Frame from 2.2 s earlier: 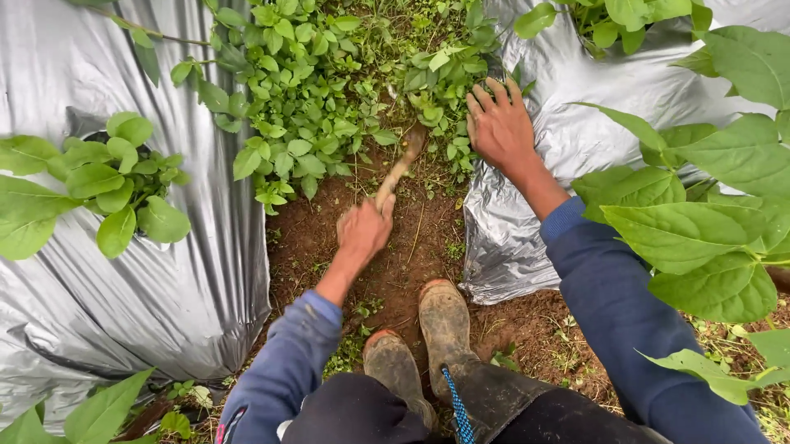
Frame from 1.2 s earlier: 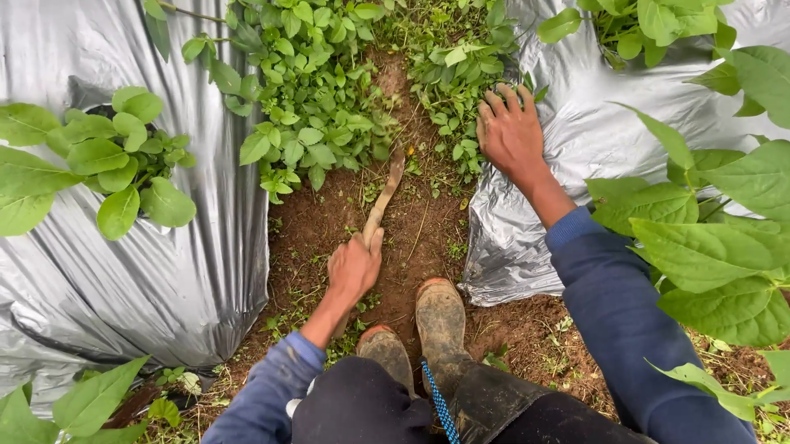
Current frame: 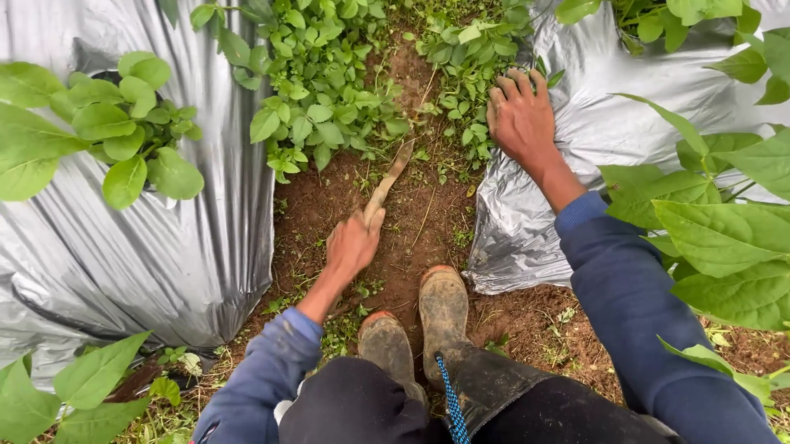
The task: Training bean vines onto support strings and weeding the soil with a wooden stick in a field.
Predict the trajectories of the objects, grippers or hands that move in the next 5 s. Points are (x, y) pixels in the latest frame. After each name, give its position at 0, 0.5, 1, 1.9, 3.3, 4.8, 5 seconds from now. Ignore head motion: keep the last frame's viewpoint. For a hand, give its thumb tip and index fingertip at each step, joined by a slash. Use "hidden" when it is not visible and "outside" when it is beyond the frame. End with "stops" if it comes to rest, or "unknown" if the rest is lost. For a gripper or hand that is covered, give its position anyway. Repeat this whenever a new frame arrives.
wooden-handled sickle: (380, 194) (383, 252) (352, 229) (356, 217) (409, 218) (391, 240) (391, 208)
left hand: (382, 217)/(371, 231) (379, 281)/(366, 295) (349, 256)/(340, 259) (364, 240)/(352, 231) (411, 241)/(392, 240) (392, 265)/(375, 272) (393, 225)/(378, 230)
right hand: (486, 102)/(493, 92) (447, 100)/(439, 74) (380, 159)/(382, 152) (419, 189)/(408, 147) (447, 252)/(444, 232) stops

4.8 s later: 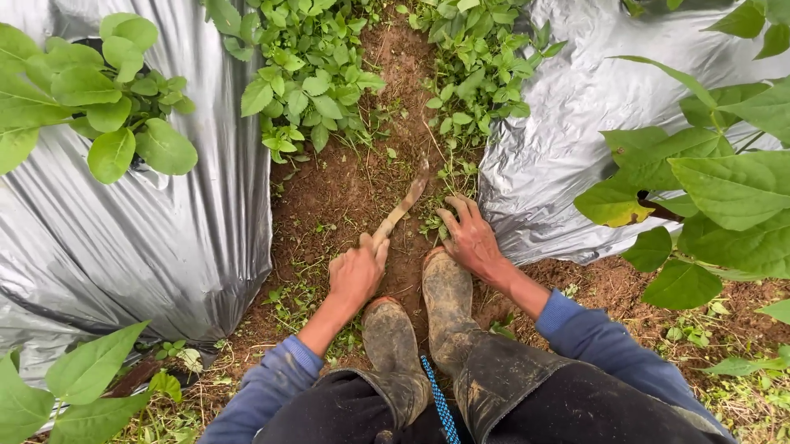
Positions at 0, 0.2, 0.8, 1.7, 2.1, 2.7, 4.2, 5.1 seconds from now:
wooden-handled sickle: (390, 222) (388, 189) (355, 173) (386, 228) (319, 160) (336, 190) (371, 216) (324, 195)
left hand: (392, 247)/(375, 255) (392, 205)/(376, 213) (359, 187)/(354, 206) (382, 248)/(374, 259) (327, 177)/(319, 180) (339, 209)/(330, 208) (375, 243)/(365, 218) (336, 218)/(319, 206)
right hand: (444, 228)/(441, 214) (444, 229)/(441, 214) (444, 230)/(441, 214) (434, 218)/(434, 176) (446, 226)/(426, 200) (383, 174)/(384, 115) (423, 235)/(427, 236) (413, 190)/(402, 171)

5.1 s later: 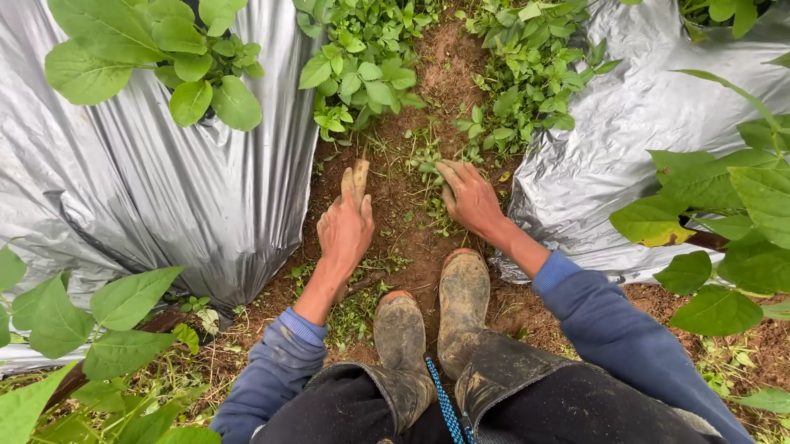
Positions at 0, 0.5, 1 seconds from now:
wooden-handled sickle: (360, 175) (387, 185) (392, 208)
left hand: (369, 198)/(354, 185) (396, 208)/(384, 193) (385, 209)/(392, 239)
right hand: (444, 185)/(436, 165) (439, 172)/(451, 157) (474, 173)/(453, 146)

